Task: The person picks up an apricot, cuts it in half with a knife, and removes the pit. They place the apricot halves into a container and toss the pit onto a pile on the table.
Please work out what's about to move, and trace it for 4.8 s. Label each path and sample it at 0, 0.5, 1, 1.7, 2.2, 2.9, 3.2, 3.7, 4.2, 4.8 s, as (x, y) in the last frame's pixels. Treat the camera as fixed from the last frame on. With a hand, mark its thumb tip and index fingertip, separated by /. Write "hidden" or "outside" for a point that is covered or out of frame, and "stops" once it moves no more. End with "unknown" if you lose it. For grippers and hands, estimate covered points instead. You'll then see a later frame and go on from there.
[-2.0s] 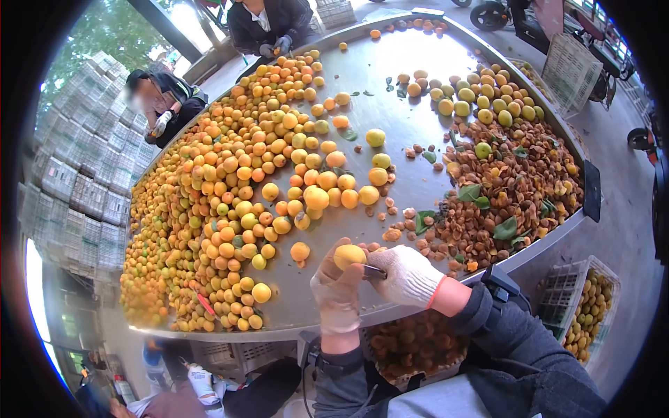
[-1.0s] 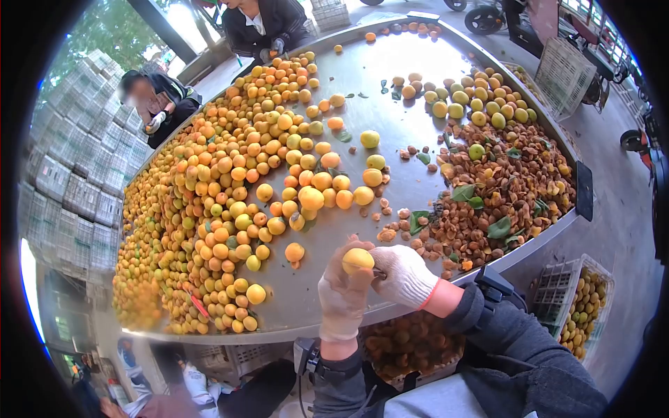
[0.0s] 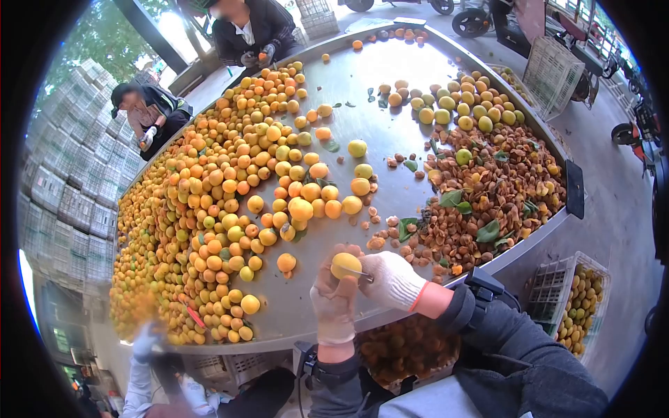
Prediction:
curved knife with red handle: (364, 276) (361, 277) (355, 278) (375, 246) (374, 244) (392, 277) (438, 207) (444, 227) (425, 209) (416, 214)
yellow apricot: (346, 266) (339, 266) (348, 272) (360, 266) (358, 271) (308, 271) (353, 275) (385, 279) (376, 283) (371, 276)
left hand: (351, 274)/(336, 248) (353, 267)/(336, 247) (374, 279)/(352, 253) (379, 277)/(353, 254) (365, 279)/(355, 254) (281, 267)/(310, 252) (332, 259)/(366, 256) (362, 255)/(385, 258) (361, 260)/(370, 255) (350, 259)/(367, 254)
right hand: (361, 279)/(352, 269) (357, 282)/(353, 277) (360, 296)/(349, 287) (365, 273)/(362, 253) (359, 273)/(354, 264) (379, 294)/(366, 291) (400, 228)/(389, 219) (400, 225)/(395, 209) (398, 207)/(396, 193) (390, 210)/(387, 197)

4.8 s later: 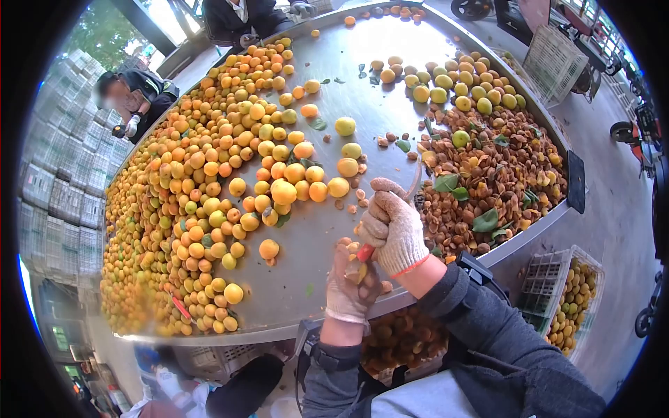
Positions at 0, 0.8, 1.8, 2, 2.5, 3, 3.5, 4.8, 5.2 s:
curved knife with red handle: (408, 201) (364, 223) (370, 222) (355, 233) (466, 168) (433, 194) (358, 266) (354, 271) (352, 269)
yellow apricot: (358, 266) (338, 261) hidden hidden hidden hidden hidden hidden hidden
orange apricot: (269, 249) (269, 249) (292, 247) (357, 223) (362, 205) (355, 221) (306, 253) (334, 263) (333, 261)
left hand: (335, 247)/(354, 242) (331, 253)/(327, 236) (290, 254)/(277, 237) (314, 259)/(304, 240) (345, 226)/(349, 201) (360, 234)/(346, 201) (296, 265)/(297, 231) (359, 273)/(333, 242) (347, 271)/(323, 244)
right hand: (378, 195)/(375, 181) (355, 245)/(354, 237) (354, 243)/(350, 237) (345, 248)/(339, 241) (439, 174)/(433, 164) (414, 211)/(405, 204) (354, 281)/(347, 274) (348, 278)/(338, 266) (349, 277)/(336, 261)

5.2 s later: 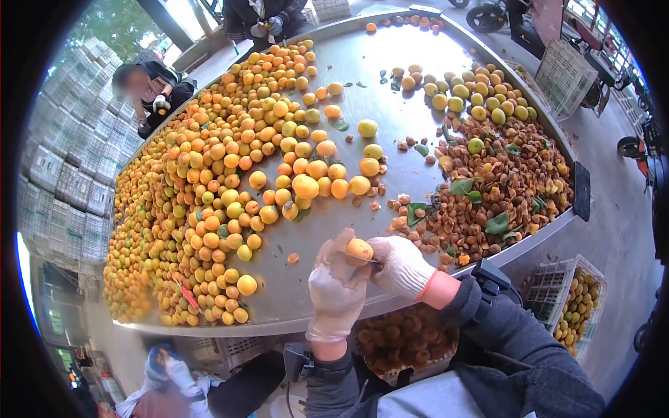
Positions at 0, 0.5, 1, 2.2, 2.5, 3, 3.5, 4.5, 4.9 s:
curved knife with red handle: (373, 262) (373, 264) (369, 260) (361, 267) (363, 264) (375, 260) (403, 217) (453, 197) (445, 230)
orange apricot: (359, 251) (356, 252) (355, 255) (327, 255) (334, 253) (350, 247) (358, 246) (365, 266) (387, 276)
left hand: (370, 262)/(350, 234) (373, 264)/(344, 237) (368, 261)/(343, 237) (303, 251)/(331, 245) (309, 252)/(332, 245) (369, 252)/(341, 232) (361, 249)/(343, 230) (348, 245)/(370, 243) (369, 247)/(384, 250)
right hand: (369, 269)/(358, 254) (363, 269)/(356, 257) (362, 271)/(358, 266) (376, 269)/(368, 258) (375, 266)/(365, 256) (373, 259)/(366, 254) (385, 239)/(379, 220) (418, 196)/(413, 184) (397, 223)/(394, 215)

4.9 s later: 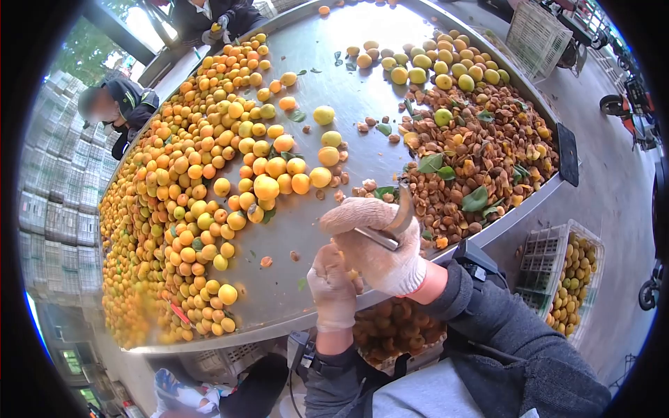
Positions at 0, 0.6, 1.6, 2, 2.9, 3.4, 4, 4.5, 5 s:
curved knife with red handle: (397, 225) (384, 188) (355, 207) (412, 153) (344, 238) (326, 262) (334, 261) stops
orange apricot: (352, 274) (342, 257) (308, 259) hidden hidden hidden hidden hidden hidden
yellow-orange apricot: (320, 177) (320, 177) (320, 177) (320, 177) (288, 247) (287, 251) (311, 254) (310, 255) (304, 260)
left hand: (328, 247)/(347, 245) (328, 242)/(339, 234) (294, 255)/(308, 240) (324, 207)/(311, 189) (271, 254)/(287, 226) (262, 258)/(291, 227) (330, 263)/(309, 231) (320, 263)/(318, 233) (327, 269)/(302, 235)
right hand: (342, 224)/(332, 217) (347, 193)/(341, 182) (336, 233)/(343, 221) (387, 166)/(384, 159) (338, 252)/(332, 243) (332, 276)/(313, 263) (330, 264)/(322, 255) (330, 264)/(318, 251) (333, 269)/(321, 263)

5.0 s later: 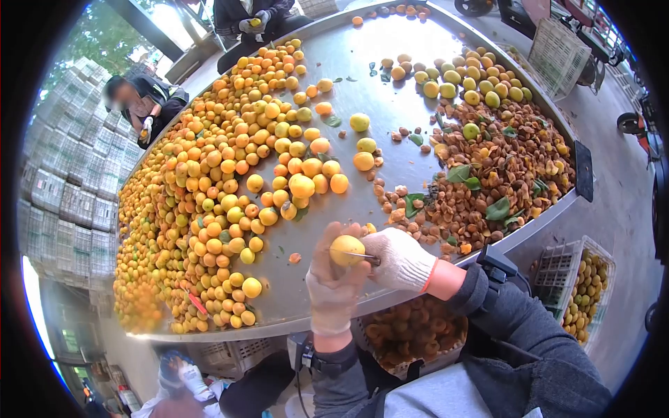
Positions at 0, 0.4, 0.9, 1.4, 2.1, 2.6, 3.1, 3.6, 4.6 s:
curved knife with red handle: (369, 258) (365, 252) (368, 252) (363, 253) (364, 255) (386, 211) (434, 190) (425, 211) (431, 185)
yellow-orange apricot: (347, 251) (351, 250) (353, 250) (350, 248) (346, 250) (363, 247) (351, 256) (387, 264) (386, 267)
left hand: (369, 259)/(345, 228) (373, 256)/(344, 231) (376, 257)/(344, 231) (373, 252)/(335, 227) (361, 253)/(340, 227) (375, 255)/(358, 217) (327, 240)/(353, 227) (372, 238)/(388, 236) (388, 243)/(377, 220)
right hand: (367, 265)/(356, 258) (367, 264)/(358, 255) (371, 263)/(360, 257) (369, 262)/(360, 254) (364, 271)/(360, 274) (374, 226)/(365, 205) (404, 211)/(392, 197) (385, 219)/(374, 215) (402, 186)/(399, 175)

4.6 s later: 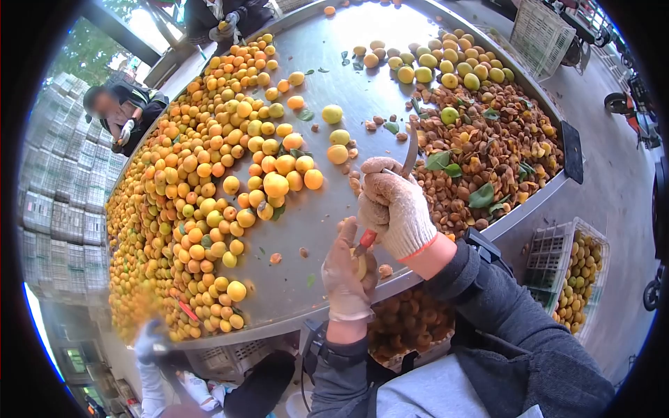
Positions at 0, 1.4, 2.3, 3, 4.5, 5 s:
curved knife with red handle: (402, 178) (332, 263) (415, 151) (355, 228) (353, 237) (352, 242)
yellow-orange apricot: (362, 265) (324, 249) hidden hidden hidden hidden
orange apricot: (314, 179) (314, 179) (318, 174) (316, 233) (328, 238) (325, 241)
left hand: (361, 241)/(350, 217) (307, 246)/(325, 231) (326, 179)/(309, 162) (320, 245)/(301, 216) (332, 240)/(321, 223) (328, 240)/(319, 225)
right hand: (372, 180)/(367, 169) (352, 261)/(333, 256) (391, 163)/(386, 159) (349, 247)/(341, 240) (342, 255)/(348, 242) (340, 260)/(343, 244)

